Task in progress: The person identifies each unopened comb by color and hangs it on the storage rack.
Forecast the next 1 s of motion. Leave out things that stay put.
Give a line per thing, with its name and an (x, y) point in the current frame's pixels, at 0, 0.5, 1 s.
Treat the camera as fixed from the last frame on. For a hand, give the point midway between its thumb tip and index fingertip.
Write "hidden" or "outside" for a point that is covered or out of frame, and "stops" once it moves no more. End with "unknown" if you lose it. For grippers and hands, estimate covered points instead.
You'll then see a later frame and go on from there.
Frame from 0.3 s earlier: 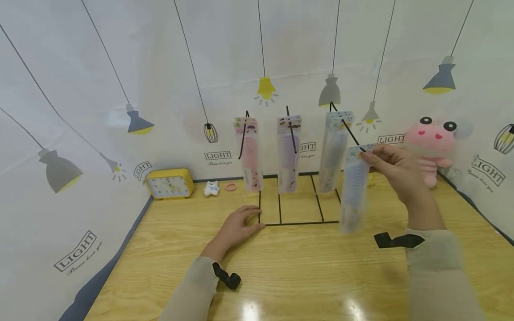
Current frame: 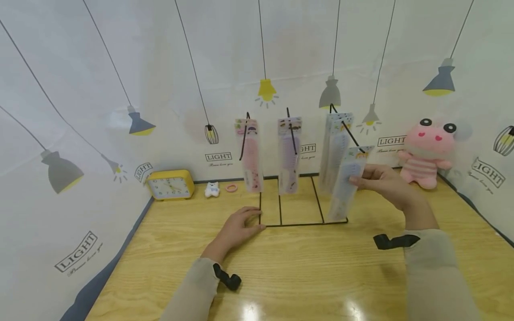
blue packaged comb: (348, 183) (347, 176) (341, 164)

